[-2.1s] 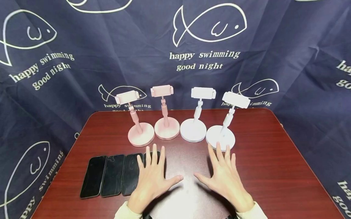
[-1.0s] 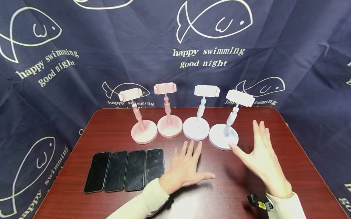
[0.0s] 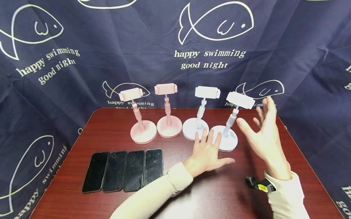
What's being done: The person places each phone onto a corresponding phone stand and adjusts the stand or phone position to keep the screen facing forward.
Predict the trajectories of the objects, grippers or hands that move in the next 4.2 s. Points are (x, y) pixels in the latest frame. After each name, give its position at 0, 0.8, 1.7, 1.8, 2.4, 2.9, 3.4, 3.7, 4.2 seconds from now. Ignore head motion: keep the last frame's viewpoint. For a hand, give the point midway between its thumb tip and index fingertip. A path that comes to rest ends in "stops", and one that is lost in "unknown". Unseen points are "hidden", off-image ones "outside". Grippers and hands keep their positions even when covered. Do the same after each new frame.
white phone stand: (231, 121) (231, 121) (231, 121) (231, 121) (231, 121) (239, 124) (242, 127) stops
left hand: (230, 146) (220, 145) (222, 146) (222, 146) (222, 146) (225, 150) (223, 152) stops
right hand: (258, 109) (247, 104) (246, 103) (246, 103) (247, 104) (254, 106) (258, 111) stops

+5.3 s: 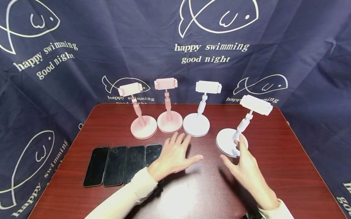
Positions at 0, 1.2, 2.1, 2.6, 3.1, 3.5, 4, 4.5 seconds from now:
black phone in pale case: (153, 155) (153, 155) (153, 155) (154, 166) (153, 166) (155, 165) (159, 162) (161, 158)
left hand: (199, 145) (164, 136) (157, 146) (157, 149) (157, 150) (159, 149) (162, 144) (163, 140)
right hand: (235, 146) (181, 165) (168, 179) (167, 187) (165, 183) (167, 182) (170, 180) (174, 171)

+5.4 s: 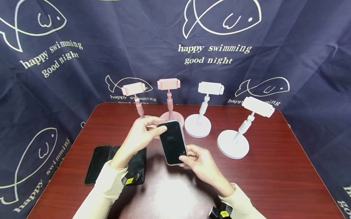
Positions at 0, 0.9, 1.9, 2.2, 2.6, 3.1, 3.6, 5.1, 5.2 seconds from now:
black phone in pale case: (173, 142) (188, 118) (186, 124) (188, 127) (191, 130) (193, 132) (195, 135) (210, 135) (211, 136)
left hand: (169, 126) (179, 128) (182, 129) (183, 131) (186, 134) (187, 136) (189, 141) (201, 138) (202, 138)
right hand: (182, 156) (195, 137) (201, 131) (206, 122) (204, 123) (202, 129) (205, 133) (223, 126) (224, 127)

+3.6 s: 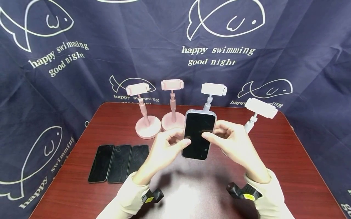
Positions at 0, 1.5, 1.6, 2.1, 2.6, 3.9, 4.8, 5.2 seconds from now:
black phone in pale case: (199, 135) (213, 134) (214, 135) (226, 133) (247, 124) (274, 109) (270, 106) (269, 107)
left hand: (192, 141) (204, 138) (205, 139) (214, 136) (218, 131) (254, 96) (262, 100) (263, 102)
right hand: (208, 133) (226, 126) (227, 127) (240, 126) (266, 120) (292, 106) (286, 99) (284, 98)

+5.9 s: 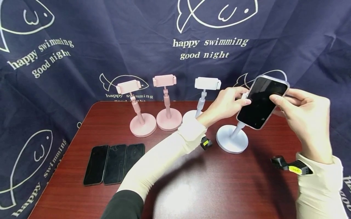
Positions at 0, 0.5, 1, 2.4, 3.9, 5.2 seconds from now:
right hand: (277, 93) (276, 94) (277, 95) (274, 105) (275, 110) (276, 110)

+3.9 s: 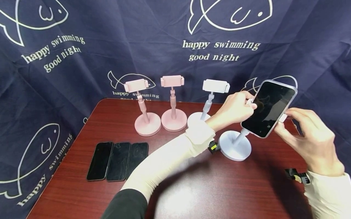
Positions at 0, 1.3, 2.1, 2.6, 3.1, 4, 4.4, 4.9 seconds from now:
left hand: (259, 103) (259, 104) (258, 102) (259, 103) (247, 111) (201, 143) (181, 144) (172, 145)
right hand: (287, 117) (287, 117) (281, 117) (281, 116) (278, 122) (241, 157) (228, 157) (215, 150)

